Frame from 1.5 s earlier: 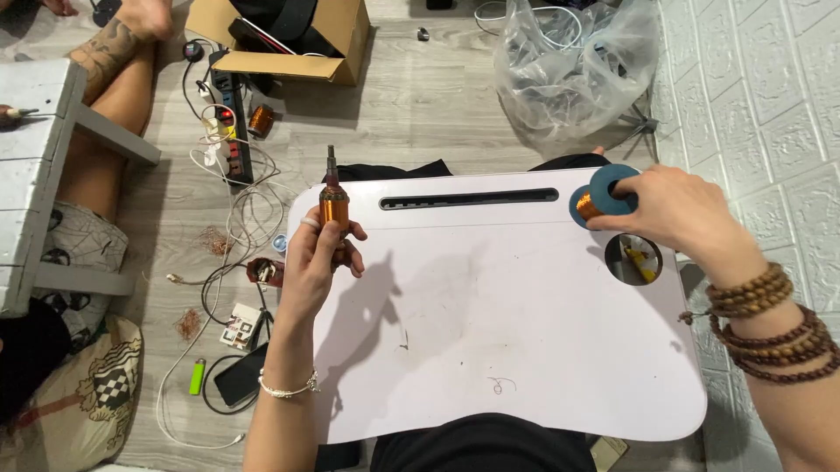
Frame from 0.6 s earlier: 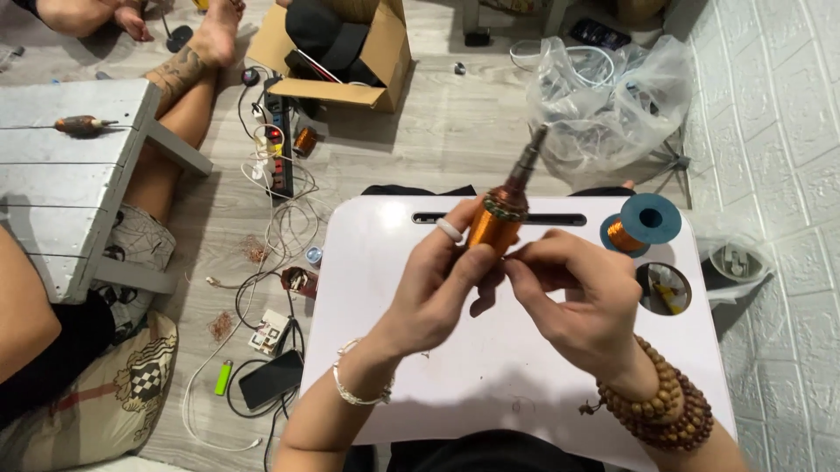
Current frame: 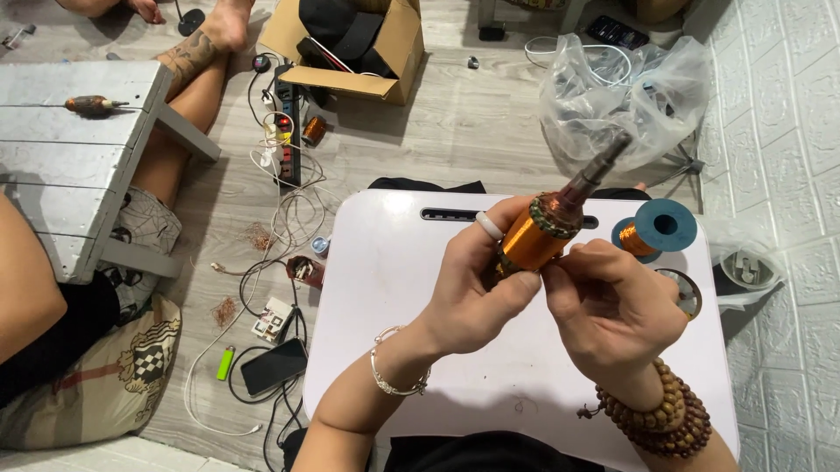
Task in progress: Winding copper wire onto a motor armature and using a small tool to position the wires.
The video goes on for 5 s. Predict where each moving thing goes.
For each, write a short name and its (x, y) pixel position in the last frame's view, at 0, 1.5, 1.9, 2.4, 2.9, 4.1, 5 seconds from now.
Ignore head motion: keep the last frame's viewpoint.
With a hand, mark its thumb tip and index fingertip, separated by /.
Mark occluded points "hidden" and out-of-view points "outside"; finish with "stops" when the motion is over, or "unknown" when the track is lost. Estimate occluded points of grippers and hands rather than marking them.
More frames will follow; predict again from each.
copper-wound motor armature: (543, 228) (558, 218) (554, 221) (578, 209) (566, 208) (564, 213) (565, 216)
left hand: (535, 274)/(552, 203) (537, 256)/(554, 192) (543, 262)/(558, 196) (543, 229)/(564, 179) (540, 247)/(561, 176) (545, 242)/(566, 191) (527, 227)/(565, 194)
right hand: (553, 265)/(567, 262) (563, 253)/(575, 253) (558, 261)/(573, 254) (564, 241)/(576, 251) (563, 247)/(581, 256) (561, 251)/(580, 259) (566, 254)/(586, 260)

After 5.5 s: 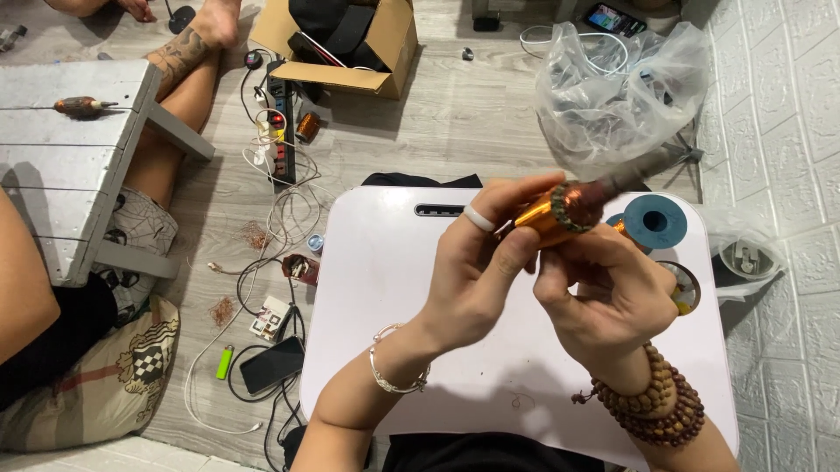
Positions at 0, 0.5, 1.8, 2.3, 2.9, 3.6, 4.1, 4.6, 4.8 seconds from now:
copper-wound motor armature: (560, 212) (553, 218) (542, 221) (553, 212) (545, 211) stops
left hand: (530, 230)/(551, 179) (513, 229)/(551, 193) (538, 264)/(546, 197) (522, 239)/(564, 195) (532, 241)/(553, 188) (533, 244)/(553, 195) (523, 223)/(544, 167) (523, 251)/(551, 162) (525, 244)/(549, 161)

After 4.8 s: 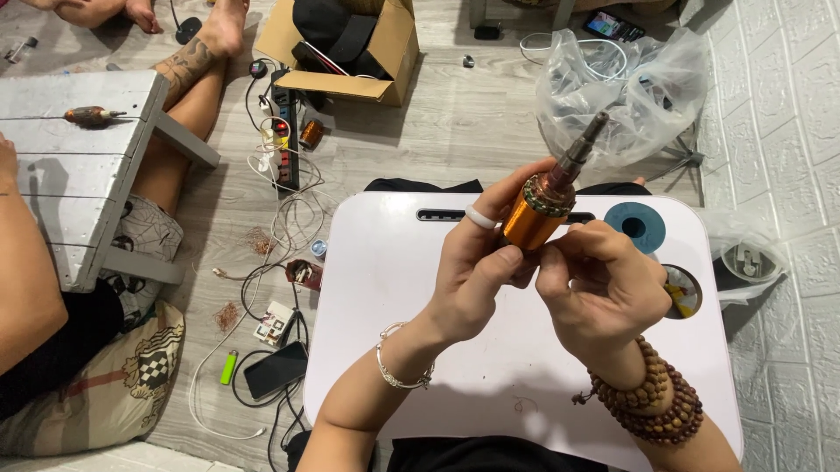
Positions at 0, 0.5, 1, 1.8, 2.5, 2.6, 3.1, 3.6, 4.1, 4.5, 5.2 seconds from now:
left hand: (521, 246)/(544, 166) (525, 260)/(541, 174) (537, 254)/(542, 172) (517, 234)/(546, 174) (527, 248)/(532, 176) (524, 241)/(538, 188) (512, 224)/(546, 185) (512, 230)/(541, 182) (521, 230)/(540, 184) (510, 212)/(538, 174) (530, 235)/(539, 176)
right hand: (552, 245)/(566, 242) (552, 247)/(562, 241) (548, 250)/(565, 246) (552, 247)/(564, 247) (548, 242)/(562, 241) (546, 240)/(556, 231) (545, 239)/(558, 236) (551, 237)/(559, 227) (545, 237)/(556, 225) (540, 233)/(550, 228) (542, 239)/(555, 235)

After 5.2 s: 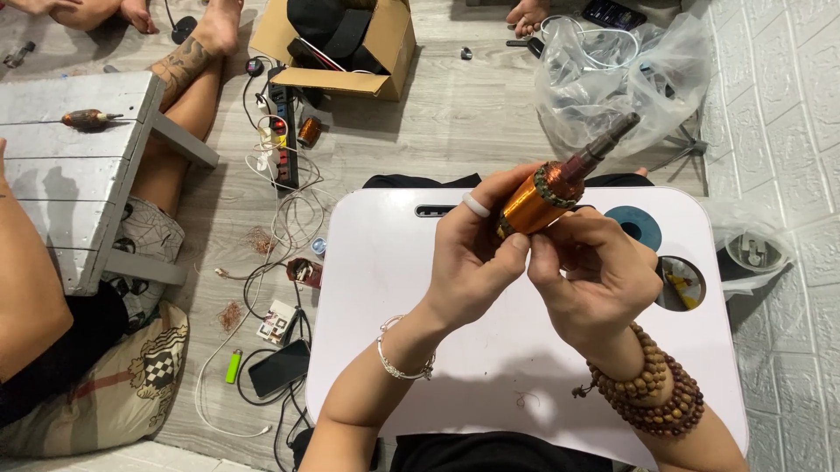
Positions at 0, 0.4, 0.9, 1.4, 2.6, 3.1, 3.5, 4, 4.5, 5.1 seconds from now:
left hand: (527, 231)/(535, 170) (526, 223)/(535, 170) (515, 212)/(536, 166) (529, 223)/(533, 168) (512, 214)/(529, 155) (531, 237)/(529, 165) (535, 241)/(534, 166) (526, 220)/(533, 161) (505, 217)/(541, 161) (517, 248)/(535, 171)
right hand: (540, 234)/(553, 230) (546, 234)/(554, 231) (542, 230)/(555, 225) (544, 227)/(558, 227) (545, 223)/(553, 233) (543, 226)/(551, 237) (547, 227)/(552, 236) (553, 220)/(558, 231) (552, 220)/(561, 228) (549, 227)/(557, 236)

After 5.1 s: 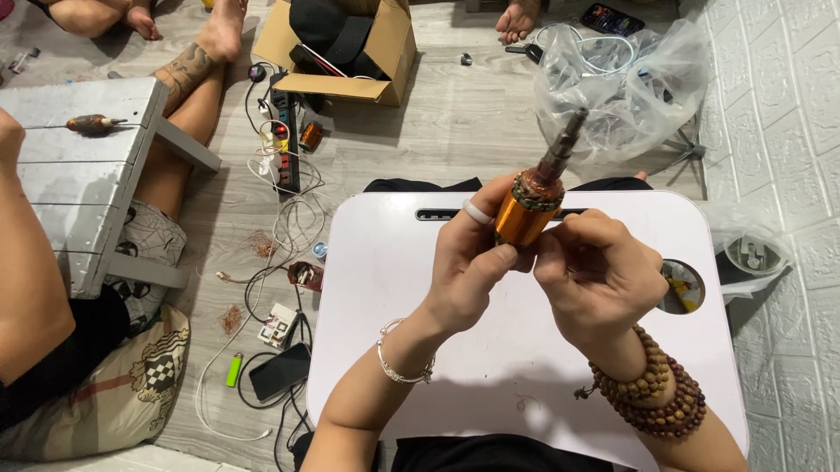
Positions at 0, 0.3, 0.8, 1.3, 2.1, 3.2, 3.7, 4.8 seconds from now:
left hand: (514, 250)/(531, 175) (522, 254)/(530, 182) (503, 238)/(542, 183) (503, 245)/(534, 171) (518, 227)/(539, 162) (527, 235)/(533, 165) (524, 244)/(535, 168) (523, 227)/(535, 172)

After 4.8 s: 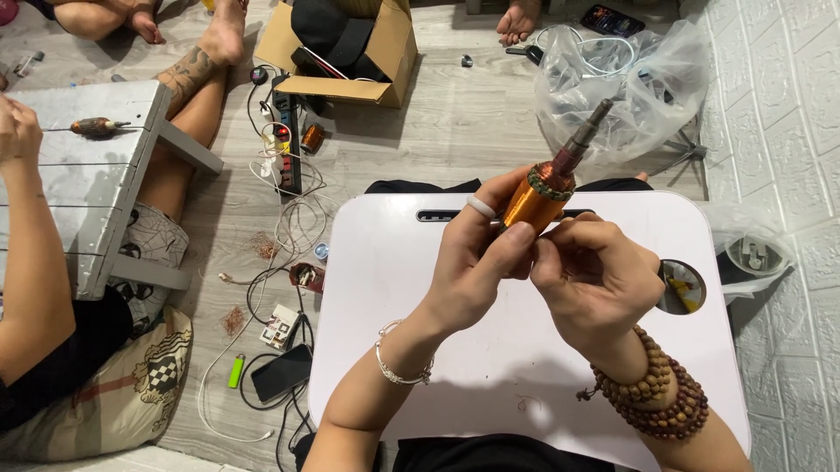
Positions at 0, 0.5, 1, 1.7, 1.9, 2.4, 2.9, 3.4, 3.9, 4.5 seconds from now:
left hand: (522, 229)/(534, 174) (523, 230)/(537, 177) (519, 224)/(535, 168) (524, 234)/(534, 181) (517, 226)/(530, 166) (500, 218)/(534, 176) (515, 231)/(529, 166) (510, 238)/(529, 158) (523, 241)/(531, 163) (529, 244)/(530, 165)

